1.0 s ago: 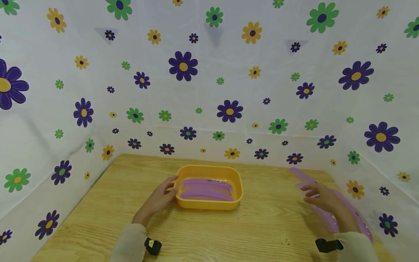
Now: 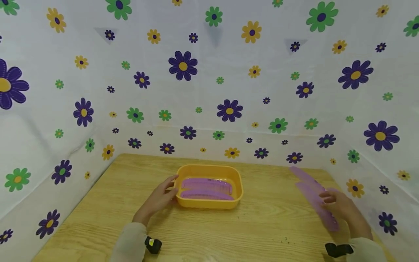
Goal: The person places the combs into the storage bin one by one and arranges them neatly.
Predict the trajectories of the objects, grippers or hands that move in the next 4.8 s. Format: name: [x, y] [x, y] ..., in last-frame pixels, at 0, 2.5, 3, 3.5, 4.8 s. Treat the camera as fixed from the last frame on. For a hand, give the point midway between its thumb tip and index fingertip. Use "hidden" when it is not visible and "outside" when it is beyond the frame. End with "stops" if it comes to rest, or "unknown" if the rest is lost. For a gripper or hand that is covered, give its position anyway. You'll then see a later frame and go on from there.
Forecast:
translucent purple comb: [319, 205] hidden [317, 201] [312, 198] [290, 184]

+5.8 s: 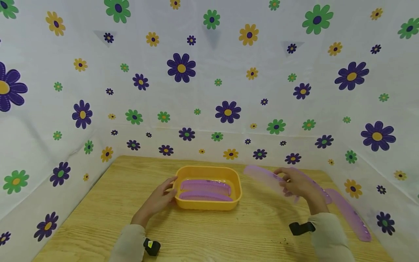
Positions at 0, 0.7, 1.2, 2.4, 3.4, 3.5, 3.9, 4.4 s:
translucent purple comb: [272, 180] [263, 179] [256, 178] [242, 179] [232, 180] [231, 180] [227, 180] [222, 183]
right hand: [275, 178] [267, 176] [261, 175] [247, 176] [238, 176] [237, 175] [234, 176] [231, 178]

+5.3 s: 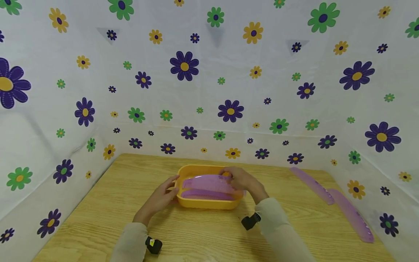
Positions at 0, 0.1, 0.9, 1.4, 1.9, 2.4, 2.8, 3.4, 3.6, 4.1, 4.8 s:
translucent purple comb: [218, 183] [217, 184] [210, 186] [208, 187] [208, 188] [207, 189] [207, 190] [207, 192] stops
right hand: [226, 178] [225, 178] [219, 180] [217, 182] [216, 184] [215, 185] [214, 186] [214, 188] stops

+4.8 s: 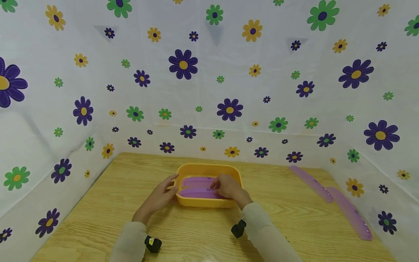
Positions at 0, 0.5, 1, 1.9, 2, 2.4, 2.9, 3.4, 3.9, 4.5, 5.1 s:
right hand: [213, 189] [216, 182] [230, 174] [261, 175] [264, 175] [277, 178] [291, 176] [299, 177] [303, 178] [309, 180] [313, 183]

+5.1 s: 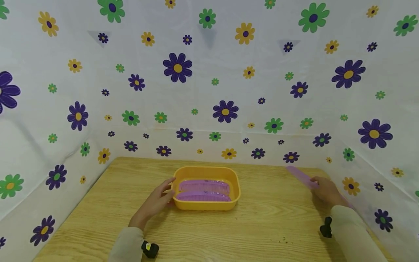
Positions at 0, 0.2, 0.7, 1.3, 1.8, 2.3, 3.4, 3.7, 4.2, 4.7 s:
translucent purple comb: [309, 182] [309, 182] [308, 183] [305, 183] [302, 180] [289, 174] [266, 170] [262, 170] [257, 168] [254, 168]
right hand: [310, 182] [310, 183] [310, 182] [309, 177] [305, 175] [294, 171] [273, 168] [270, 168] [265, 166] [261, 165]

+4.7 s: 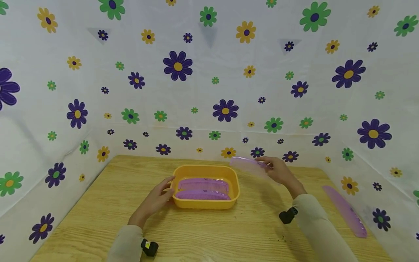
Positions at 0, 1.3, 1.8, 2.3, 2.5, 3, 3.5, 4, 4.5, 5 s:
translucent purple comb: [253, 167] [241, 171] [235, 171] [229, 172] [227, 172] [221, 173] [214, 175] [209, 178] [205, 180] [204, 182]
right hand: [261, 164] [247, 167] [240, 166] [235, 167] [232, 167] [228, 168] [221, 170] [215, 172] [212, 175] [210, 177]

